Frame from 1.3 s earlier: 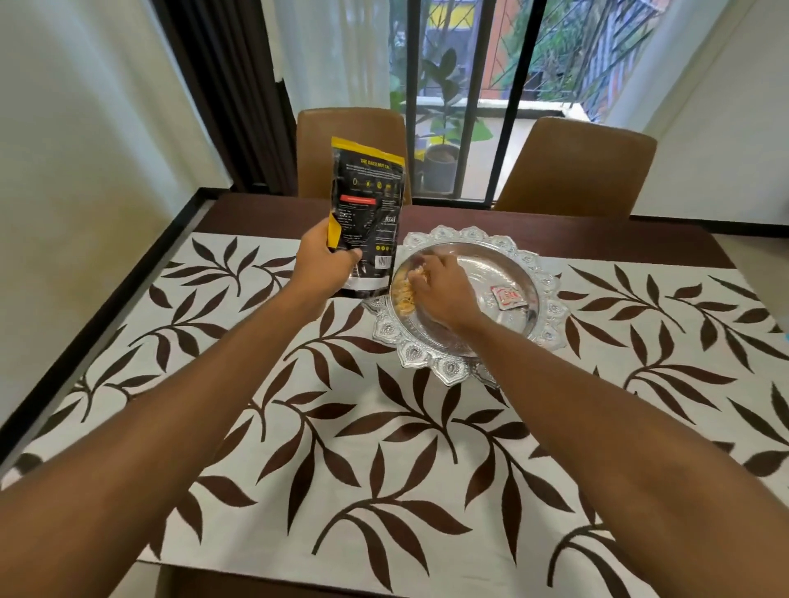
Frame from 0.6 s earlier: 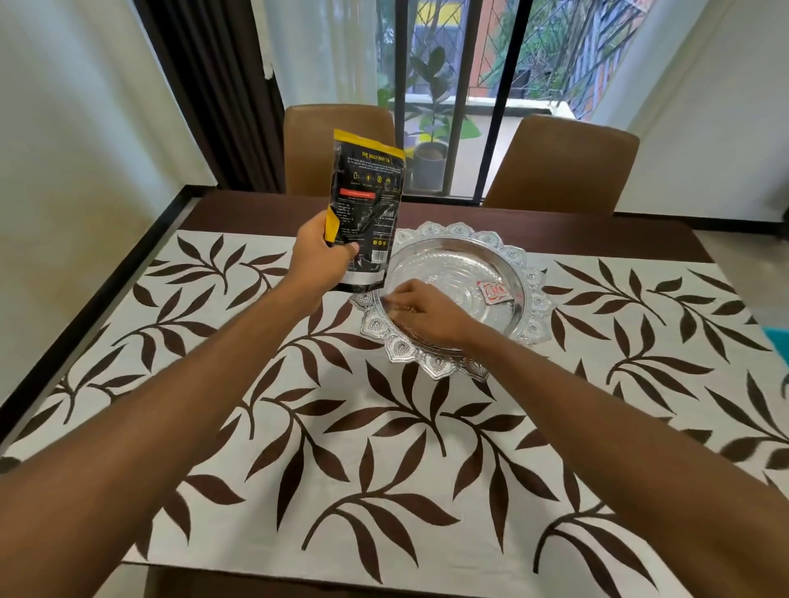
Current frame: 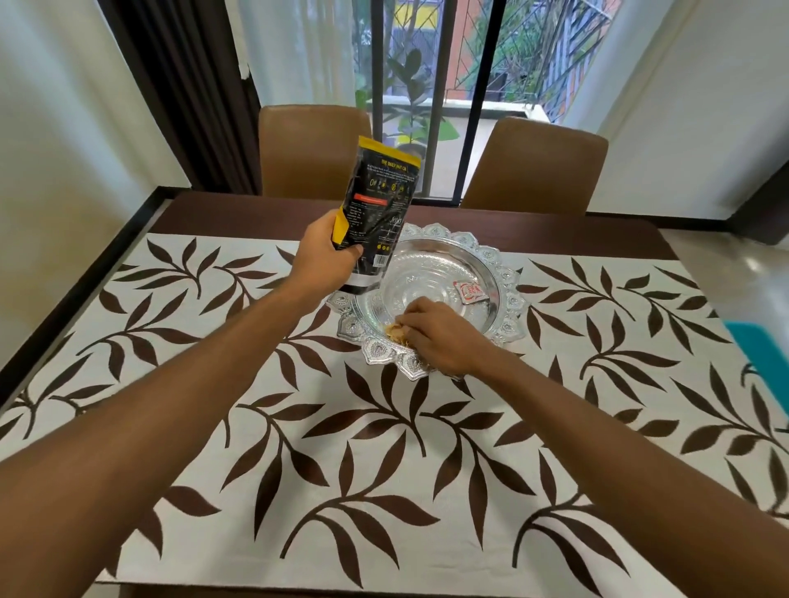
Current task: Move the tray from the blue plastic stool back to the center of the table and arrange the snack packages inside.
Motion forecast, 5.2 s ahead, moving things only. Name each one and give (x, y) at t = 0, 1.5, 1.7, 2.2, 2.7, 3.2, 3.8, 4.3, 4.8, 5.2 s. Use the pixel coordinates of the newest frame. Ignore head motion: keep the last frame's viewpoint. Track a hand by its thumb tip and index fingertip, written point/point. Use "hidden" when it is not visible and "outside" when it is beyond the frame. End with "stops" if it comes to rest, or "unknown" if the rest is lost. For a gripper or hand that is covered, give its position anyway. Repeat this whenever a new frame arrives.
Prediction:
black and yellow snack pouch: (375, 216) (446, 287) stops
handful of nuts: (397, 333) hidden hidden hidden hidden hidden hidden (469, 345) hidden hidden
left hand: (359, 246)/(364, 221) (422, 293)/(429, 274) (413, 291)/(426, 273) (418, 319)/(406, 294) (444, 356)/(431, 344) (432, 356)/(428, 358) (412, 344)/(429, 345) (469, 311)/(485, 303) (420, 317)/(436, 315) (430, 357)/(420, 359)
right hand: (404, 323)/(399, 330) (393, 329)/(413, 346) (392, 330)/(421, 348) (413, 313)/(440, 332) (428, 316)/(448, 334) (432, 316)/(461, 330) (441, 313)/(471, 332) (468, 311)/(472, 322) (488, 291)/(492, 315) (484, 282)/(489, 318)

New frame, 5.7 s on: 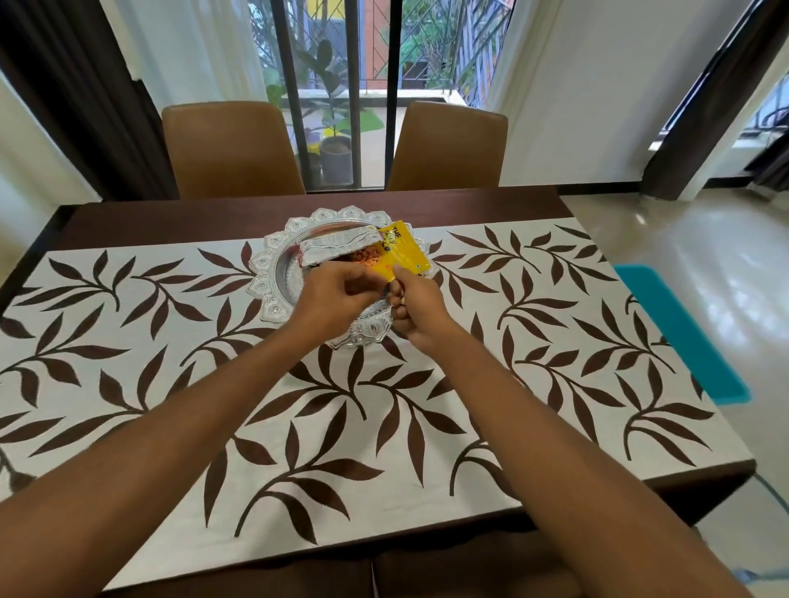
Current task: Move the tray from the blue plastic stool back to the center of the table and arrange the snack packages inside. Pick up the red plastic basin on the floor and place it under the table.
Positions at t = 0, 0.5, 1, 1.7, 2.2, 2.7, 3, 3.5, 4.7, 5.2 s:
black and yellow snack pouch: (367, 253) (367, 253) (367, 253) (367, 253) (367, 253) (373, 257) (357, 238) (325, 212) (335, 266) (335, 266)
left hand: (378, 295)/(385, 283) (409, 274)/(414, 270) (406, 326)/(398, 299) (391, 310)/(391, 296) (443, 297)/(449, 290) (369, 298)/(354, 235) (335, 255)/(339, 232) (309, 220)/(312, 213) (289, 252)/(281, 239) (174, 535)/(187, 532)
right hand: (394, 270)/(397, 290) (436, 274)/(441, 293) (444, 296)/(452, 316) (434, 291)/(442, 315) (424, 300)/(426, 305) (439, 279)/(449, 301) (433, 289)/(444, 310) (418, 276)/(429, 298) (425, 287)/(433, 309) (346, 406)/(360, 437)

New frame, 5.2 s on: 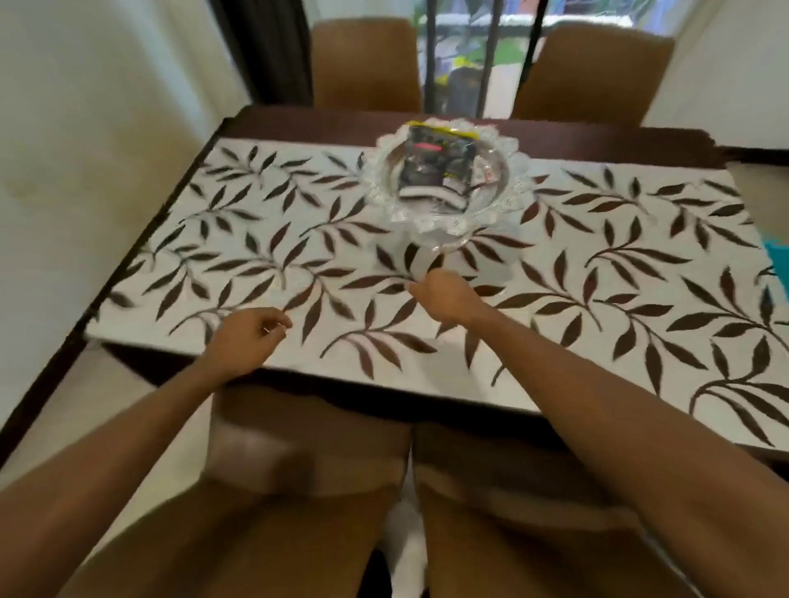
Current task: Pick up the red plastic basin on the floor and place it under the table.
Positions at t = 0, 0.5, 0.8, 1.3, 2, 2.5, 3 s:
left hand: (285, 328)/(293, 326) (64, 495)/(77, 489) outside outside (37, 277)/(43, 278) (144, 244)/(149, 246) (213, 271)/(218, 268)
right hand: (421, 279)/(426, 305) (208, 404)/(228, 422) (68, 459)/(89, 472) (5, 425)/(12, 434) (114, 266)/(104, 273) (181, 256)/(176, 269) (240, 286)/(244, 293)

